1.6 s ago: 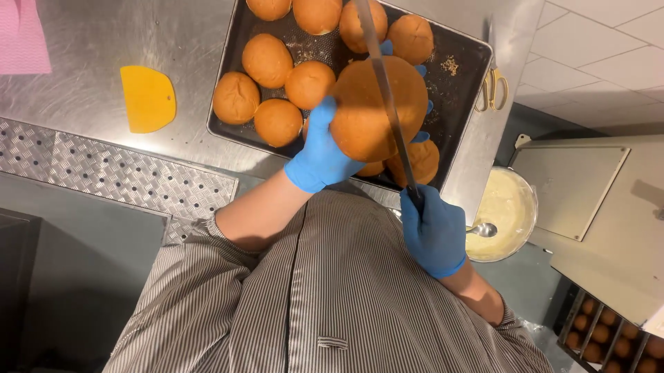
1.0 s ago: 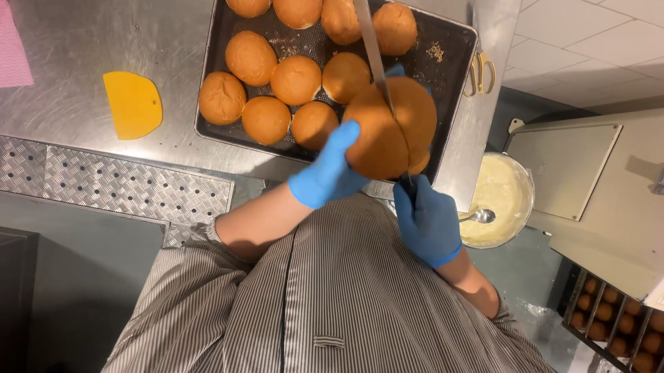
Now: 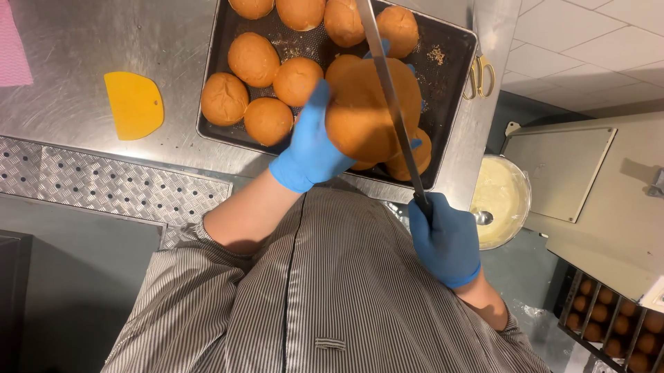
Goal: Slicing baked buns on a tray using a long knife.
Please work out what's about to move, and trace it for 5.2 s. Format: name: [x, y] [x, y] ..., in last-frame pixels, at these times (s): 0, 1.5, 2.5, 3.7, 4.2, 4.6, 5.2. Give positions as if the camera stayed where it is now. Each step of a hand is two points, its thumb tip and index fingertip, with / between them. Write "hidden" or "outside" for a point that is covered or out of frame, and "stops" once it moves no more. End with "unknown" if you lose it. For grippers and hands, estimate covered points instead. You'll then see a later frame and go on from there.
long serrated knife with black handle: [391, 98] [422, 104] [425, 99] [474, 84] [526, 76] [501, 72] [455, 63]
black baking tray: [338, 75] [338, 75] [338, 75] [338, 75] [338, 75] [360, 82] [344, 80]
round golden bun: [373, 110] [365, 101] [415, 80] [458, 50] [446, 52] stops
round golden bun with browned underside: [253, 59] [253, 59] [253, 59] [253, 59] [253, 59] [253, 59] [324, 96]
left hand: [323, 78]/[382, 70] [320, 81]/[373, 66] [370, 89]/[404, 102] [444, 35]/[445, 28] [458, 41]/[462, 10] [274, 55]/[245, 32] [293, 89]/[291, 63]
right hand: [414, 206]/[419, 203] [437, 205]/[436, 197] [421, 201]/[426, 202] [477, 159]/[467, 171] [488, 114]/[481, 115] [488, 78]/[482, 74] [429, 147]/[422, 149]

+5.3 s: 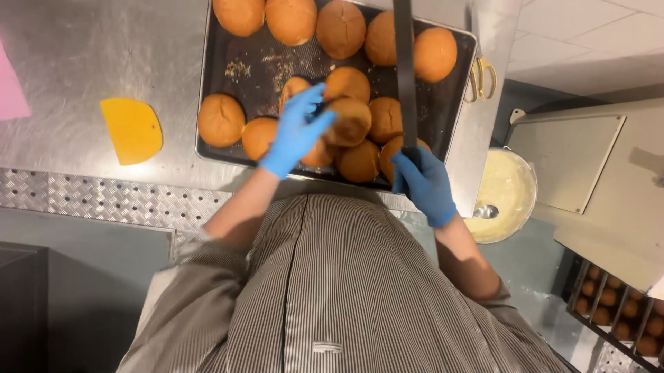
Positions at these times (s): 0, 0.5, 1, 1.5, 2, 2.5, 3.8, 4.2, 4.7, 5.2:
long serrated knife with black handle: [407, 75] [446, 79] [339, 51] [482, 66] [446, 82] [382, 98] [365, 105] [384, 100] [367, 111] [367, 99]
round golden bun with browned underside: [345, 121] [350, 118] [342, 127] [448, 124] [432, 132] stops
round golden bun with pale side patch: [296, 93] [305, 94] [264, 85] [308, 125] [356, 117] [368, 109] [370, 121] [366, 109] [363, 122] [378, 130]
left hand: [328, 117]/[319, 87] [320, 108]/[289, 63] [230, 79]/[264, 66] [253, 109]/[318, 89] [302, 116]/[371, 83] [319, 114]/[372, 93] [321, 106]/[368, 87] [310, 88]/[371, 75] [320, 107]/[366, 80] [330, 115]/[370, 86]
right hand: [403, 161]/[398, 161] [415, 158]/[416, 157] [345, 126]/[362, 106] [452, 125]/[467, 122] [435, 184]/[431, 171] [405, 201]/[407, 184] [407, 202]/[408, 190] [413, 208]/[415, 193] [405, 219]/[409, 204] [398, 203]/[402, 192]

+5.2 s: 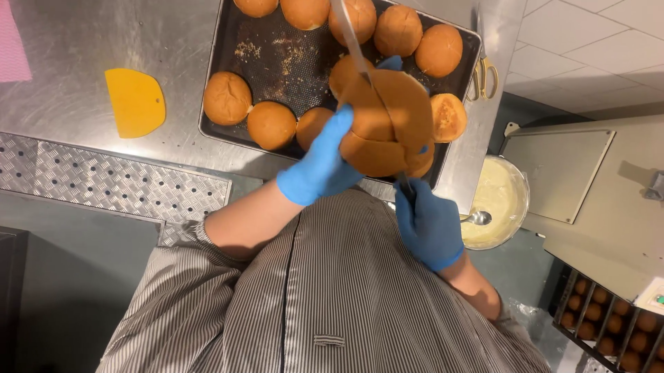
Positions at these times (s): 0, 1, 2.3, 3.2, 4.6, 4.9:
long serrated knife with black handle: [375, 93] [405, 95] [373, 85] [451, 81] [381, 96] [377, 97]
round golden bun with pale side patch: [385, 122] [386, 116] [379, 104] [259, 56] [254, 50] [254, 50]
round golden bun: [350, 77] [350, 77] [350, 77] [350, 77] [374, 92] [371, 88]
left hand: [342, 102]/[381, 78] [351, 105]/[390, 96] [339, 100]/[380, 88] [276, 65]/[235, 19] [322, 66]/[379, 52] [334, 75]/[380, 67]
right hand: [399, 197]/[404, 187] [413, 199]/[413, 184] [392, 186]/[398, 179] [449, 163]/[441, 159] [409, 197]/[411, 180] [406, 198]/[411, 188]

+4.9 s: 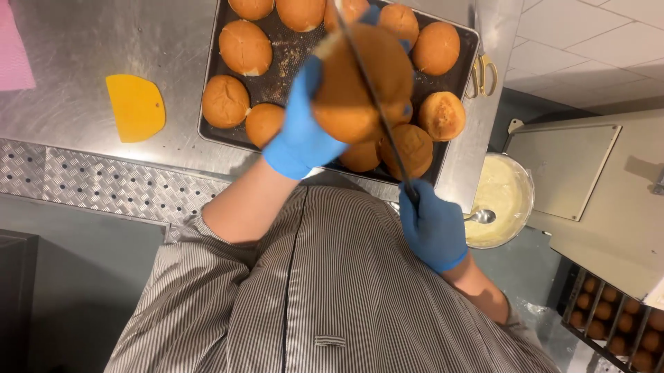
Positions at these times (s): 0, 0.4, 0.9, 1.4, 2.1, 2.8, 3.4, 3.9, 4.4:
long serrated knife with black handle: [372, 93] [378, 94] [378, 87] [399, 103] [381, 102] [373, 98] [418, 102] [390, 94] [377, 100]
round golden bun: [361, 83] [380, 106] [395, 123] [369, 98] [383, 116] [380, 113] [354, 82] [378, 101] [370, 87]
left hand: [328, 71]/[375, 63] [347, 93]/[387, 91] [349, 100]/[394, 93] [325, 81]/[378, 74] [340, 93]/[384, 84] [335, 80]/[386, 68] [289, 62]/[365, 42] [342, 86]/[380, 77] [328, 95]/[353, 103]
right hand: [403, 195]/[408, 184] [401, 196]/[406, 190] [404, 197]/[404, 190] [428, 212]/[430, 200] [412, 209]/[415, 201] [406, 202]/[408, 195] [430, 208]/[426, 194] [399, 197]/[402, 190] [402, 209]/[405, 204]

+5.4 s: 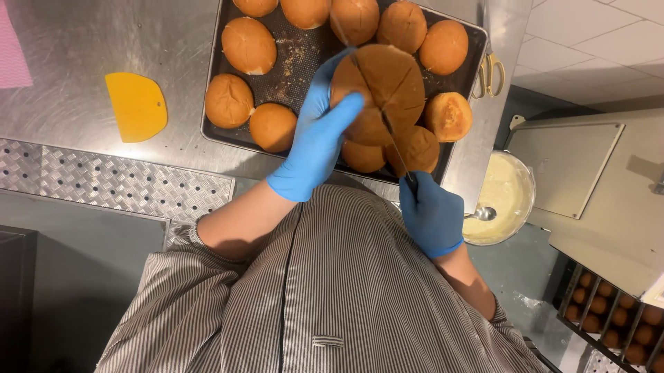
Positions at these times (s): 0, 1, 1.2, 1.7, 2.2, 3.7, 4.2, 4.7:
long serrated knife with black handle: [372, 95] [481, 110] [501, 114] [445, 88] [360, 78] [364, 88] [367, 96] [400, 90]
round golden bun: [378, 94] [292, 51] stops
round golden bun with cracked top: hidden [399, 113] [398, 114] [361, 60] [344, 65] [382, 109] [384, 116] [372, 84]
left hand: [346, 98]/[351, 67] [351, 116]/[359, 66] [377, 133]/[405, 86] [319, 50]/[350, 32] [295, 43]/[355, 27] [344, 86]/[385, 83] [331, 96]/[361, 115] [313, 46]/[385, 41]
right hand: [401, 183]/[408, 182] [466, 181]/[464, 184] [477, 186]/[474, 190] [441, 183]/[435, 179] [395, 182]/[398, 174] [408, 181]/[416, 179] [417, 198]/[412, 202] [425, 194]/[427, 186]

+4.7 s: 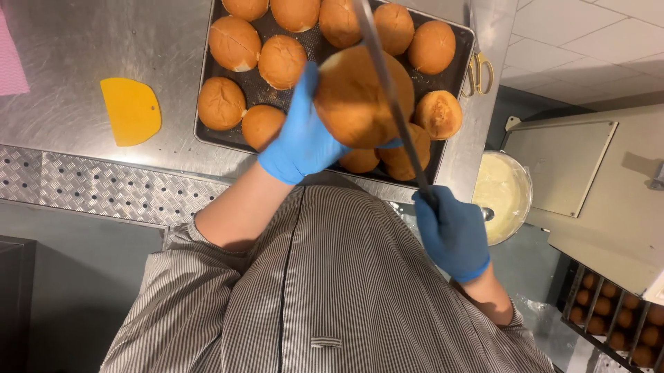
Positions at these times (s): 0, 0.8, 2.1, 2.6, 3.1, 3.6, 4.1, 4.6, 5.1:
long serrated knife with black handle: [393, 99] [394, 89] [431, 94] [392, 95] [405, 92] [401, 80] [383, 89] [488, 98] [478, 108]
round golden bun with cracked top: [364, 96] [386, 100] [352, 81] [369, 63] [398, 98] [406, 115] [382, 86] [351, 85] [357, 85]
left hand: [305, 61]/[377, 54] [344, 80]/[387, 74] [299, 63]/[359, 50] [325, 56]/[373, 39] [355, 91]/[394, 84] [364, 102]/[404, 98] [351, 90]/[354, 58] [362, 106]/[345, 55] [410, 173]/[419, 125]
right hand: [420, 201]/[422, 193] [412, 188]/[416, 187] [434, 197]/[427, 189] [405, 196]/[411, 191] [408, 197]/[413, 196] [403, 184]/[409, 186] [402, 173]/[409, 174] [471, 164]/[467, 176] [452, 152]/[454, 163]

